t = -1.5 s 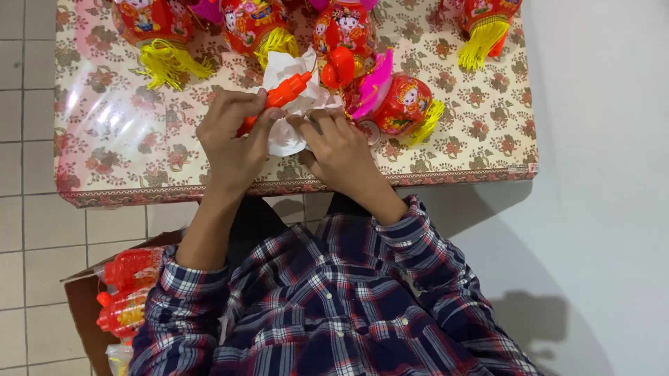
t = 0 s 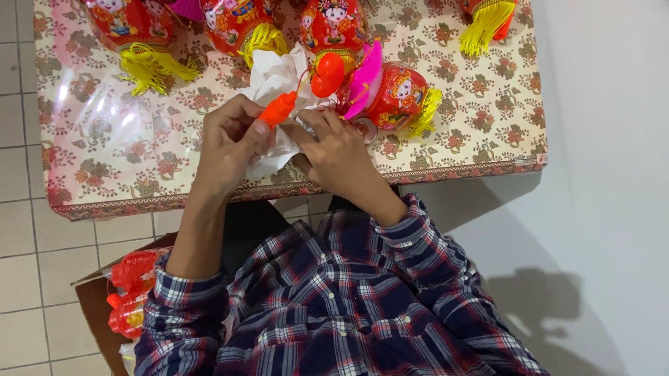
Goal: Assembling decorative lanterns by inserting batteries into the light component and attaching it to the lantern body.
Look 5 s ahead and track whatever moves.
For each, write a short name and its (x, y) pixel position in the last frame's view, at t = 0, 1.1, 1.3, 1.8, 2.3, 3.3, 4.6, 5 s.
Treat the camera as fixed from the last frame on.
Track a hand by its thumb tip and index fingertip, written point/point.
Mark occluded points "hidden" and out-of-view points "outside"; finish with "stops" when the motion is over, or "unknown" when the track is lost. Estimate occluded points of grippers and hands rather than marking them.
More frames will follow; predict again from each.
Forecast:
orange lantern handle tube: (272, 114) (300, 112) (310, 104) (321, 82) (325, 85) (314, 84) (312, 84) (309, 89)
orange handle cap on string: (286, 100) hidden hidden (346, 78) (345, 79) (343, 82) (347, 81) (351, 78)
crumpled white tissue: (278, 104) (281, 142) stops
left hand: (268, 118)/(272, 122) (291, 108)/(291, 103) (302, 96)/(305, 95) (333, 114)/(308, 74) (326, 93)/(320, 70) (320, 86)/(304, 74) (314, 92)/(298, 74) (306, 106)/(297, 74)
right hand: (294, 150)/(288, 126) (305, 123)/(316, 92) (320, 99)/(332, 90) (339, 65)/(346, 63) (344, 66)/(357, 81) (344, 71)/(362, 87) (352, 67)/(355, 83) (353, 66)/(371, 89)

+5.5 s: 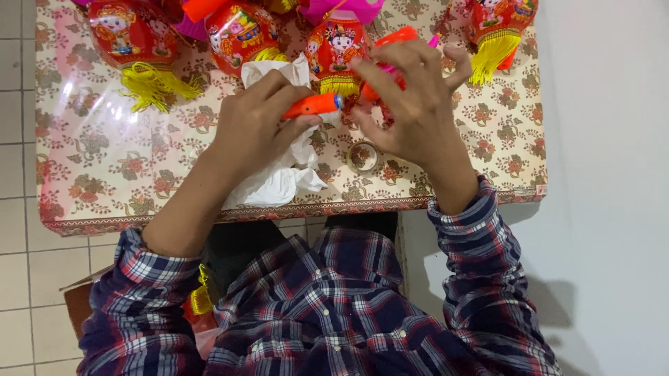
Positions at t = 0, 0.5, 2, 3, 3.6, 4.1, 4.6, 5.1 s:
orange lantern handle tube: (311, 106) (315, 116) (312, 116) (304, 122) (335, 101) (333, 107) (334, 107) (326, 110)
orange handle cap on string: (368, 92) (355, 101) (355, 101) (352, 98) (373, 101) (359, 109) stops
blue and white batteries: (339, 101) (361, 108) (367, 157) stops
left hand: (320, 117)/(309, 92) (324, 128)/(317, 106) (320, 134)/(303, 103) (302, 124)/(309, 103) (327, 103)/(341, 82) (323, 113)/(336, 92) (329, 119)/(330, 95) (331, 115)/(334, 92)
right hand: (354, 101)/(359, 63) (376, 106)/(378, 99) (363, 174)/(372, 168) (344, 104)/(357, 100) (365, 112)/(381, 109) (363, 111)/(364, 111) stops

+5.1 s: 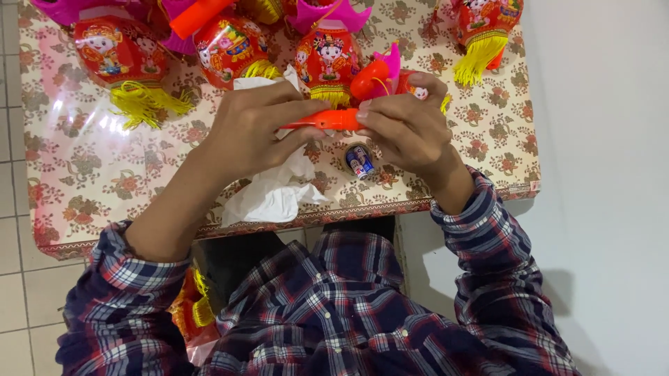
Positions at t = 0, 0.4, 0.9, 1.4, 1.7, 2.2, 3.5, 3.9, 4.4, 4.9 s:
orange lantern handle tube: (320, 121) (328, 121) (322, 123) (318, 116) (322, 116) (324, 116) (321, 114) (333, 121) (327, 120) (315, 97)
orange handle cap on string: (354, 119) (348, 119) (355, 120) (354, 116) (354, 117) (353, 115) (355, 114) (354, 122) (351, 122) (344, 93)
left hand: (325, 126)/(326, 103) (318, 119)/(323, 112) (326, 133)/(330, 110) (333, 130)/(318, 101) (321, 116)/(303, 113) (320, 115)/(301, 115) (338, 136)/(322, 88) (323, 120)/(310, 123) (320, 116)/(330, 101) (304, 99)/(306, 84)
right hand: (357, 125)/(356, 116) (355, 129)/(351, 125) (356, 130)/(355, 110) (360, 124)/(363, 109) (359, 127)/(360, 109) (357, 123)/(360, 108) (359, 122)/(360, 107) (355, 135)/(355, 113) (343, 136)/(346, 108) (385, 105)/(401, 40)

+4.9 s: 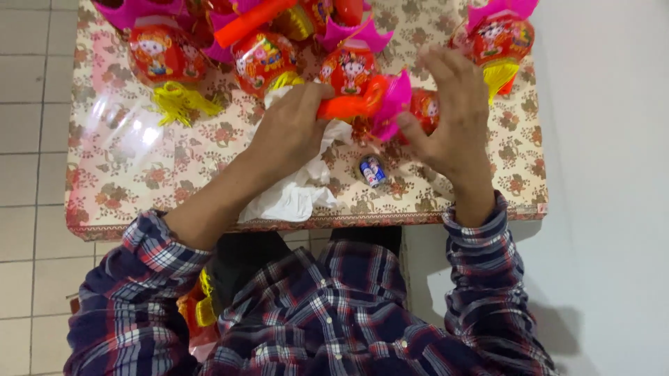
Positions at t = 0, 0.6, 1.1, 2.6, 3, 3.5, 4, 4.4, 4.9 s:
red lantern with pink roof and yellow tassel: (414, 110) (445, 95) (299, 123) (279, 170) (269, 162) (279, 170) (285, 171) (281, 175) (305, 191)
orange lantern handle tube: (337, 108) (320, 104) (203, 83) (220, 164) (218, 159) (216, 156) (230, 164) (224, 170) (241, 189)
orange handle cap on string: (364, 106) (282, 82) (161, 48) (200, 149) (198, 148) (200, 142) (213, 152) (209, 155) (219, 179)
crumpled white tissue: (298, 183) (298, 183) (298, 183) (332, 157) (318, 185) (329, 198) (341, 170) (328, 199) (365, 198)
left hand: (326, 108)/(330, 95) (340, 119)/(330, 105) (295, 131)/(246, 74) (291, 204)/(238, 150) (297, 199)/(234, 138) (287, 210)/(247, 148) (304, 211)/(257, 150) (296, 214)/(262, 163) (307, 218)/(270, 192)
right hand: (401, 116)/(419, 61) (410, 127)/(460, 56) (347, 159)/(335, 84) (323, 149)/(319, 128) (316, 175)/(313, 155) (318, 193)/(320, 161) (331, 165)/(327, 150) (318, 204)/(330, 160) (354, 189)/(380, 172)

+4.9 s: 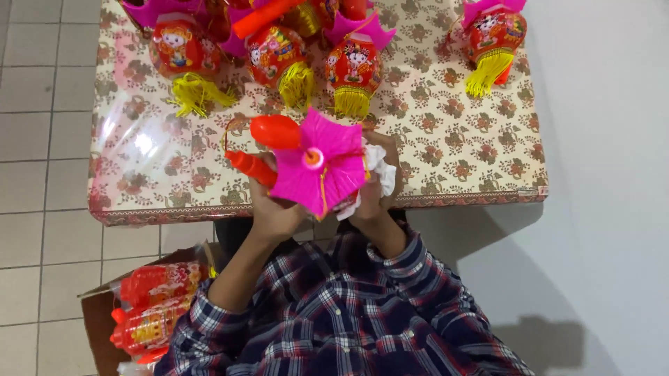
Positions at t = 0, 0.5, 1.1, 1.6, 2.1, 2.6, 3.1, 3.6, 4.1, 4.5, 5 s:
red lantern with pink roof and yellow tassel: (318, 167) (309, 163) (323, 196) (312, 172) (315, 185) (311, 178) (315, 179) (315, 177) (313, 154) (310, 150) (310, 149)
orange lantern handle tube: (256, 169) (245, 155) (250, 170) (252, 175) (250, 197) (251, 184) (264, 182) (264, 176) (262, 161) (259, 160) (267, 159)
orange handle cap on string: (236, 159) (226, 141) (235, 159) (234, 170) (232, 203) (240, 185) (252, 180) (253, 173) (250, 151) (247, 146) (260, 149)
crumpled white tissue: (374, 175) (369, 166) (356, 153) (396, 149) (365, 164) (366, 151) (364, 162) (367, 155) (385, 163) (336, 199) (371, 189)
left hand: (319, 196)/(284, 172) (308, 180)/(269, 158) (308, 186)/(265, 168) (308, 182)/(261, 168) (314, 196)/(274, 186) (308, 197)/(267, 179) (314, 200)/(276, 177) (313, 200)/(274, 173) (318, 182)/(273, 162) stops
right hand: (363, 169)/(388, 150) (338, 213)/(355, 158) (338, 182)/(357, 151) (440, 138)/(372, 109) (344, 180)/(363, 145) (349, 162)/(369, 128) (352, 178)/(359, 146) (341, 168)/(357, 136) (342, 171)/(354, 158) (333, 192)/(343, 181) (385, 178)/(365, 176)

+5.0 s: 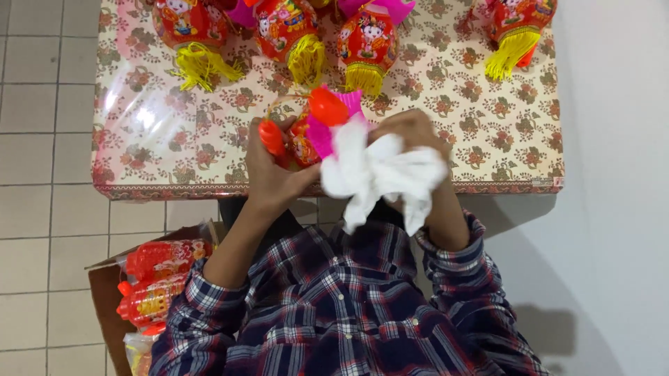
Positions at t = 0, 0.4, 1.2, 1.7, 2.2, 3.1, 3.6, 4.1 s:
red lantern with pink roof and yellow tassel: (319, 131) (330, 133) (199, 101) (339, 50) (532, 2) (538, 3) outside outside
orange lantern handle tube: (274, 140) (285, 149) (117, 104) (277, 49) (470, 20) (458, 41) (470, 42) (470, 42)
orange handle cap on string: (267, 129) (284, 147) (93, 91) (261, 1) outside hidden hidden hidden
crumpled white tissue: (378, 175) (321, 206) (283, 99) (237, 116) stops
red lantern with pink roof and yellow tassel: (369, 40) (369, 40) (369, 40) (369, 40) (369, 40) (369, 40) (369, 40) (396, 27)
left hand: (331, 164)/(282, 142) (303, 150)/(292, 136) (160, 147)/(124, 97) (296, 80)/(275, 34) outside/(478, 3) (454, 10)/(456, 15) (398, 27)/(402, 29) (337, 56)/(349, 44)
right hand: (395, 164)/(374, 161) (316, 202)/(319, 187) (281, 150)/(314, 52) (351, 101)/(399, 42) (561, 11)/outside (526, 9)/outside (420, 41)/outside (423, 17)/outside

